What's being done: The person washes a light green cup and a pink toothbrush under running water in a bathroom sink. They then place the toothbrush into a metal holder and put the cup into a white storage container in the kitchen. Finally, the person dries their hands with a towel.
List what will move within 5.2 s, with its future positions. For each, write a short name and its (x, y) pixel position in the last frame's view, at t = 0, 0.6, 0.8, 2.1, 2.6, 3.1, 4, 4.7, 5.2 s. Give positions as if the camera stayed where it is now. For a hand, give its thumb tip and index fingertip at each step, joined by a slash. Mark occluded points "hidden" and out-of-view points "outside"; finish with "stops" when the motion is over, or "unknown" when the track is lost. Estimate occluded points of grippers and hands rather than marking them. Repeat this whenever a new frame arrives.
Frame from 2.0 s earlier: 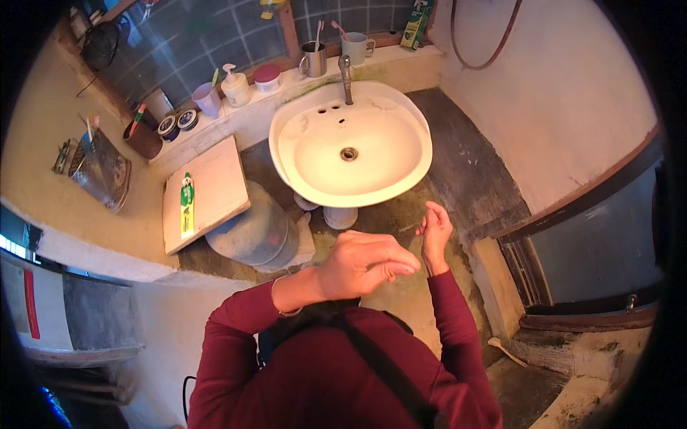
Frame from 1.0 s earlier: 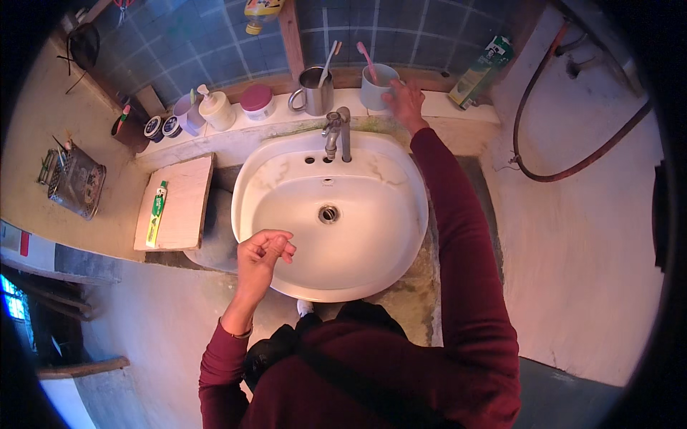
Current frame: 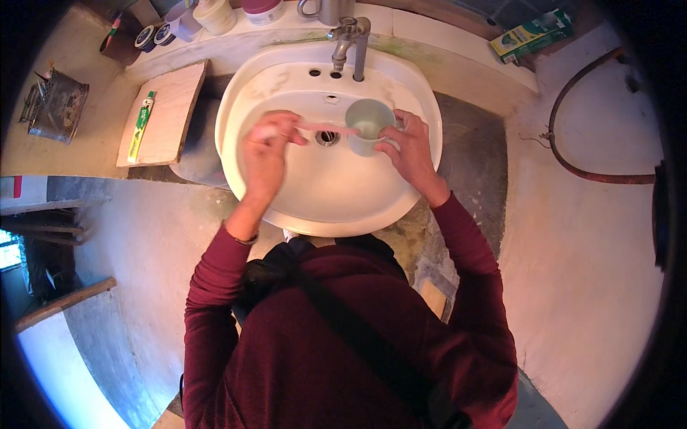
light green cup: (369, 125) (344, 128) (336, 124) (319, 121) (327, 124) (326, 123) (336, 120) (330, 122) (341, 121)
pink toothbrush: (322, 128) (298, 152) (296, 139) (326, 149) (324, 157) (360, 140) (356, 128) (343, 128) (346, 127)
left hand: (292, 122)/(299, 119) (288, 129)/(290, 125) (287, 138)/(285, 119) (311, 123)/(312, 111) (314, 118)/(317, 116) (320, 123)/(323, 121) (325, 121)/(327, 121) (321, 124)/(323, 122) (333, 122)/(334, 122)
right hand: (379, 146)/(385, 136) (372, 120)/(369, 130) (365, 115)/(363, 125) (398, 48)/(387, 49) (342, 156)/(338, 151) (377, 158)/(370, 142) (356, 136)/(348, 142) (359, 155)/(358, 132) (356, 150)/(352, 127)

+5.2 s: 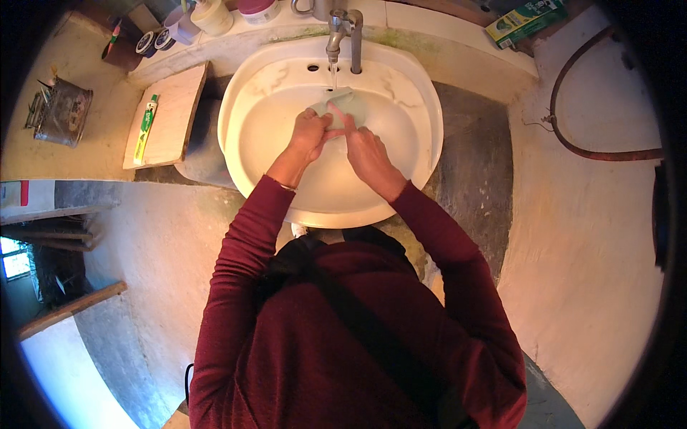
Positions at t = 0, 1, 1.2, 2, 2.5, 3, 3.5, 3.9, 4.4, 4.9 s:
light green cup: (339, 113) (336, 121) (334, 122) (324, 119) (331, 122) (323, 114) (333, 117) (327, 120) (330, 108) (330, 108)
pink toothbrush: (342, 117) (352, 111) (352, 113) (348, 111) (341, 102) (360, 110) (345, 102) (364, 104) (350, 90) (355, 88)
left hand: (332, 115)/(333, 115) (324, 111)/(326, 119) (320, 110)/(320, 120) (309, 102)/(307, 111) (317, 108)/(321, 115) (309, 108)/(316, 110) (318, 110)/(322, 109) (322, 111)/(321, 110) (321, 97)/(322, 97) (322, 97)/(323, 96)
right hand: (356, 141)/(351, 118) (375, 130)/(361, 104) (372, 134)/(361, 110) (366, 127)/(360, 111) (367, 126)/(351, 98) (374, 128)/(363, 106) (371, 116)/(352, 103) (389, 109)/(370, 97) (373, 101)/(358, 90) (376, 97)/(362, 85)

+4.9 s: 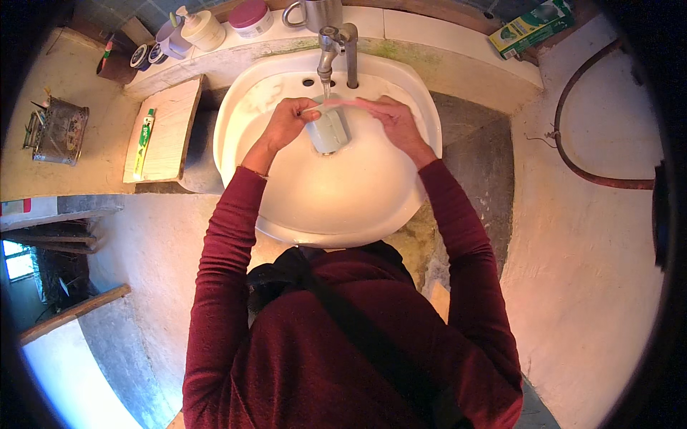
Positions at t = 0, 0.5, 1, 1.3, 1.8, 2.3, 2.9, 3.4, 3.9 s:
pink toothbrush: (352, 104) (356, 106) (356, 104) (356, 110) (345, 110) (359, 114) (353, 114) (338, 130) (352, 110)
left hand: (318, 114)/(320, 113) (305, 121)/(314, 113) (324, 130)/(325, 125) (323, 134)/(323, 130) (320, 132)/(330, 120) (328, 144)/(333, 141) (332, 145)/(337, 141) (332, 142)/(338, 133) (338, 136)/(343, 131)
right hand: (374, 113)/(359, 101) (377, 123)/(360, 105) (374, 126)/(358, 103) (375, 130)/(357, 108) (360, 133)/(348, 109) (379, 147)/(366, 112) (370, 142)/(359, 113) (362, 152)/(347, 123) (364, 133)/(356, 105)

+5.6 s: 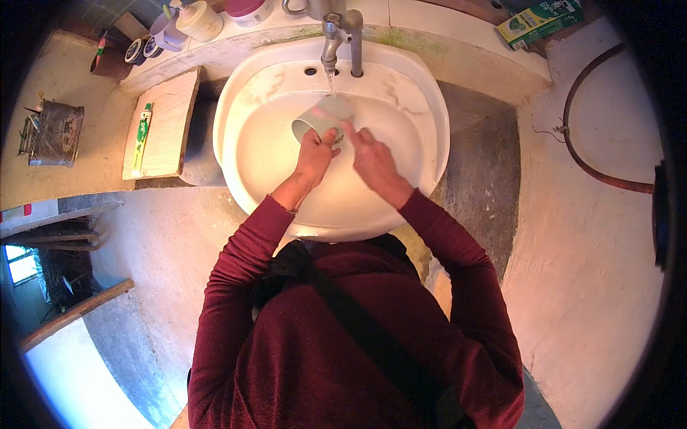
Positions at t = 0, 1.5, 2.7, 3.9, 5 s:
pink toothbrush: (336, 121) (357, 107) (350, 107) (333, 116) (369, 98)
left hand: (330, 131)/(333, 128) (333, 137)/(339, 128) (326, 124)/(328, 119) (324, 140)/(322, 138) (319, 115)/(309, 96)
right hand: (360, 147)/(346, 122) (365, 129)/(358, 104) (363, 133)/(358, 110) (354, 143)/(342, 119) (357, 114)/(364, 127)

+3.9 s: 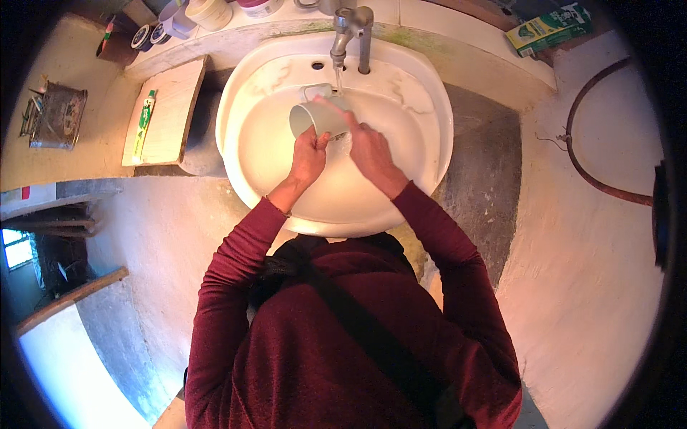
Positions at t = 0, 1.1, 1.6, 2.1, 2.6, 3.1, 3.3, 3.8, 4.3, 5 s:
light green cup: (320, 118) (333, 115) (324, 117) (330, 117) (327, 117) (331, 109) (340, 107) (338, 109) (340, 110) (328, 114)
pink toothbrush: (338, 110) (375, 95) (359, 110) (371, 110) (349, 123) (354, 112) (356, 96) (359, 113) (356, 95) (354, 114)
left hand: (327, 134)/(326, 132) (324, 109)/(315, 90) (343, 126)/(328, 107) (333, 143)/(315, 96) (326, 143)/(315, 95) (331, 135)/(322, 90) (339, 133)/(328, 87) (339, 133)/(328, 88) (341, 135)/(331, 90) (330, 133)/(313, 94)
right hand: (357, 139)/(347, 114) (362, 110)/(368, 123) (365, 122)/(362, 101) (393, 116)/(372, 107) (370, 126)/(358, 123) (368, 120)/(353, 118) (370, 96)/(366, 97) (369, 108)/(366, 110) (365, 100)/(364, 100) (362, 114)/(360, 119)

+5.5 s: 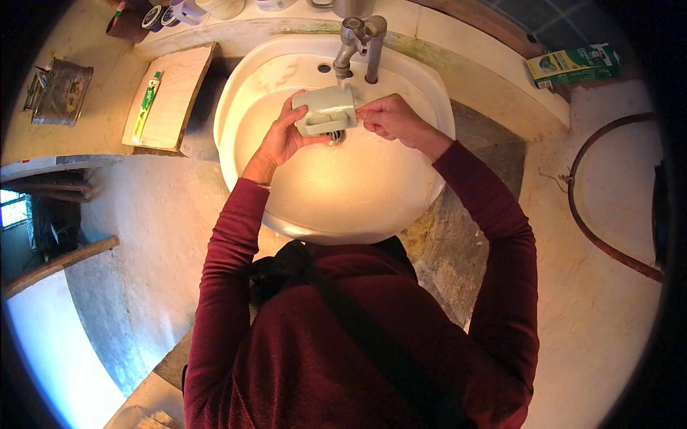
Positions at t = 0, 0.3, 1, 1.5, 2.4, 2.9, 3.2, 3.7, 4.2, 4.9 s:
light green cup: (324, 110) (324, 109) (325, 116) (329, 120) (325, 114) (325, 116) (323, 117) (308, 114) (315, 108) (333, 119)
pink toothbrush: (359, 115) (357, 103) (353, 121) (348, 104) (356, 114) (350, 126) (350, 132) (365, 135) (384, 109) (362, 120)
left hand: (300, 99)/(313, 95) (294, 95)/(315, 99) (294, 97)/(323, 103) (306, 106)/(321, 111) (303, 99)/(312, 100) (303, 100)/(313, 103) (304, 99)/(311, 101) (306, 103)/(293, 95) (284, 99)/(311, 103) (307, 104)/(335, 110)
right hand: (358, 116)/(353, 121) (385, 112)/(363, 100) (358, 125)/(351, 123) (376, 118)/(362, 101) (366, 126)/(355, 117) (363, 133)/(354, 130) (364, 135)/(357, 133) (387, 140)/(377, 139) (408, 127)/(403, 117) (396, 140)/(384, 122)

